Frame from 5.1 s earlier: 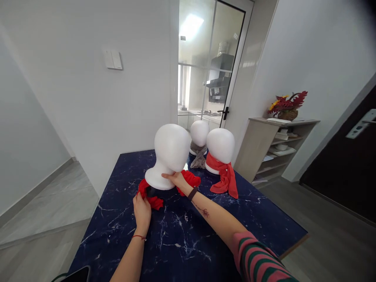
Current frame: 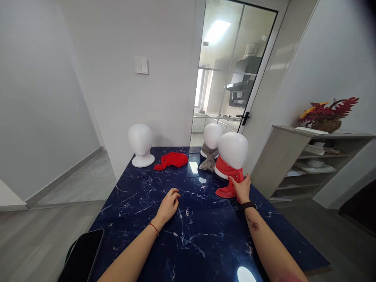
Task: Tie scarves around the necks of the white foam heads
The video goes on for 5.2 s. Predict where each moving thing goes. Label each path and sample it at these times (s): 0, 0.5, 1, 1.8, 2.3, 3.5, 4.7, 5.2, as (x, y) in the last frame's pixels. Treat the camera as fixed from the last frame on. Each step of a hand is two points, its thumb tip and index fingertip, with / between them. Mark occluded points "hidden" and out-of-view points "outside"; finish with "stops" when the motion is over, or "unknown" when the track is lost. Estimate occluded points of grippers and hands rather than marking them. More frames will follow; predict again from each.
white foam head: (232, 154) (233, 154) (237, 153) (176, 163) (178, 168) stops
coral red scarf: (231, 179) (228, 178) (226, 176) (180, 197) (180, 200) (184, 203) (183, 196) (181, 193)
left hand: (177, 199)/(183, 199) (177, 198)/(182, 200) (177, 196)/(182, 194) (173, 191)/(166, 176) (173, 193)/(165, 179) (172, 196)/(172, 195) (177, 202)/(177, 203) (168, 198)/(168, 201)
right hand: (231, 176)/(247, 173) (230, 175)/(237, 172) (232, 172)/(232, 171) (181, 195)/(179, 194) (175, 200)/(181, 194) (194, 187)/(190, 190) (200, 182)/(201, 178) (204, 178)/(205, 173)

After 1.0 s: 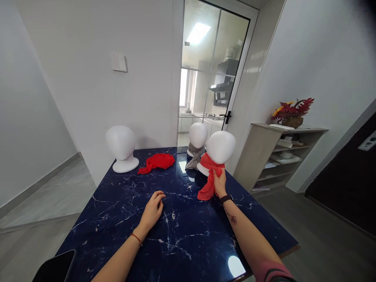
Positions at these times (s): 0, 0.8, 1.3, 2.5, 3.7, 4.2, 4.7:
white foam head: (219, 151) (159, 166) (160, 172) stops
coral red scarf: (210, 175) (164, 201) (164, 205) (170, 207) (169, 199) (167, 197) (163, 196)
left hand: (162, 200)/(168, 198) (157, 196)/(148, 181) (158, 198)/(148, 183) (156, 201)/(156, 200) (162, 207)/(162, 208) (152, 204)/(152, 207) (137, 196)/(139, 202)
right hand: (216, 170)/(216, 169) (165, 199)/(164, 198) (159, 205)/(165, 198) (179, 189)/(175, 193) (186, 183)/(186, 179) (189, 178)/(190, 173) (190, 178)/(190, 172)

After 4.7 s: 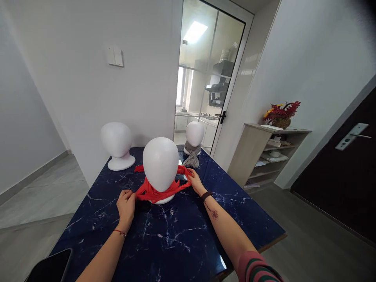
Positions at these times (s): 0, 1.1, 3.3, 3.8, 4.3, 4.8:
coral red scarf: (161, 193) (163, 205) (142, 194) (125, 165) (132, 195) (133, 195)
left hand: (134, 194)/(136, 199) (136, 208)/(138, 209) (139, 202)/(137, 186) (116, 187)/(122, 188) (121, 181)/(129, 178) (132, 189)/(126, 180)
right hand: (187, 175)/(187, 170) (192, 184)/(193, 172) (188, 155)/(186, 149) (137, 135)/(125, 133) (131, 197)/(133, 186) (163, 196)/(174, 183)

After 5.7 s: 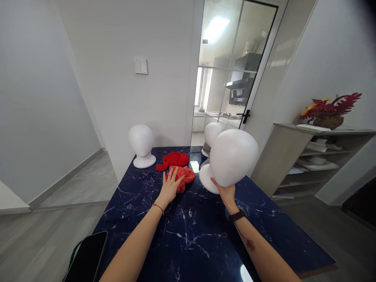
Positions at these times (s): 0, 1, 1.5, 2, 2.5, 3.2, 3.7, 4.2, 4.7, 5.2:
white foam head: (231, 161) (224, 165) (174, 174) (149, 166) (131, 160) (133, 162) stops
left hand: (172, 189)/(184, 175) (181, 197)/(176, 178) unknown
right hand: (211, 179)/(224, 173) (204, 185)/(214, 176) (177, 208)/(187, 182) (173, 210)/(175, 191) (175, 214)/(173, 211) (176, 214)/(174, 212) (194, 183)/(191, 187) (209, 159)/(213, 155) (210, 157)/(210, 153) (215, 154)/(214, 151)

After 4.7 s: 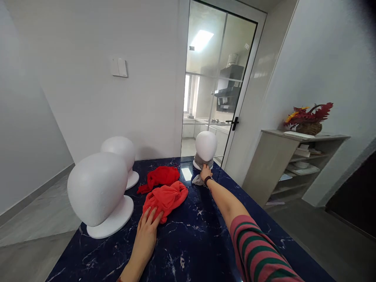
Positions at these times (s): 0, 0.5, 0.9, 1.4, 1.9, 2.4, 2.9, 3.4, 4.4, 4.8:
white foam head: (206, 149) (206, 151) (210, 162) (210, 197) (212, 201) stops
gray scarf: (200, 170) (202, 173) (208, 189) (207, 243) (209, 249) (210, 251) (211, 246) (214, 263) (207, 256) (205, 255)
left hand: (152, 223)/(163, 212) (154, 222)/(163, 211) (154, 224)/(163, 209) (167, 233)/(175, 218) (193, 239)/(197, 222) (191, 239)/(193, 232) (173, 228)/(174, 226) (192, 244)/(194, 238) (187, 238)/(187, 222) (192, 245)/(192, 222)
right hand: (203, 171)/(202, 166) (208, 168)/(207, 164) (217, 183)/(212, 179) (205, 234)/(201, 223) (221, 224)/(212, 232) (226, 225)/(220, 234) (259, 211)/(249, 215) (232, 213)/(238, 208) (239, 211)/(235, 201) (234, 179)/(235, 179)

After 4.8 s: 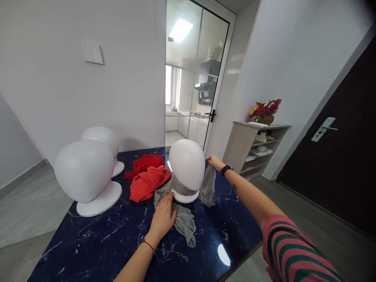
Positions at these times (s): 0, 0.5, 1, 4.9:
gray scarf: (184, 211) (180, 209) (203, 215) (171, 226)
left hand: (175, 209)/(175, 193) (176, 210)/(178, 195) (176, 209)/(178, 197) (171, 207)/(174, 203)
right hand: (208, 159)/(208, 159) (179, 126)/(179, 129) (194, 178)/(187, 179) (172, 232)/(168, 207)

